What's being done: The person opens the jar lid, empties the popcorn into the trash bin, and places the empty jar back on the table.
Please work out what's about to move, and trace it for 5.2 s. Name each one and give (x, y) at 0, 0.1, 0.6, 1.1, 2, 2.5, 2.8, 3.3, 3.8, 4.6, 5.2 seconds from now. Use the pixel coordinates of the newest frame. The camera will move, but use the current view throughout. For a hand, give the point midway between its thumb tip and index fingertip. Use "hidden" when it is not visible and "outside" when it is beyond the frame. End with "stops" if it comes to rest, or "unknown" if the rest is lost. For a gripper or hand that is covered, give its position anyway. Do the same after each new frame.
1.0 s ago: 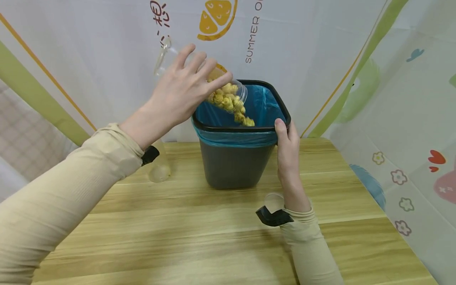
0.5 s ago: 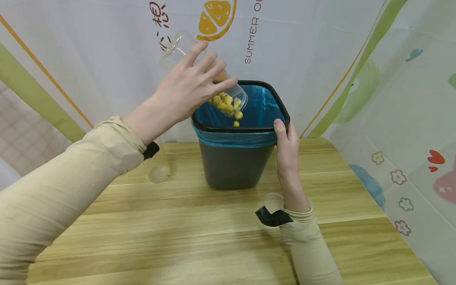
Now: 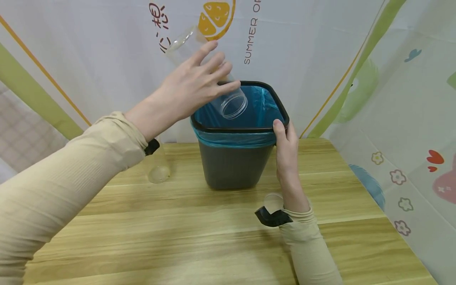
clear plastic jar: (206, 73) (205, 72) (195, 76) (178, 80) (171, 91) (155, 106) (157, 118) (166, 134) (176, 143) (182, 152) (183, 155)
left hand: (215, 83) (214, 83) (204, 73) (189, 73) (170, 89) (154, 104) (155, 116) (166, 134) (174, 142) (179, 151) (181, 154)

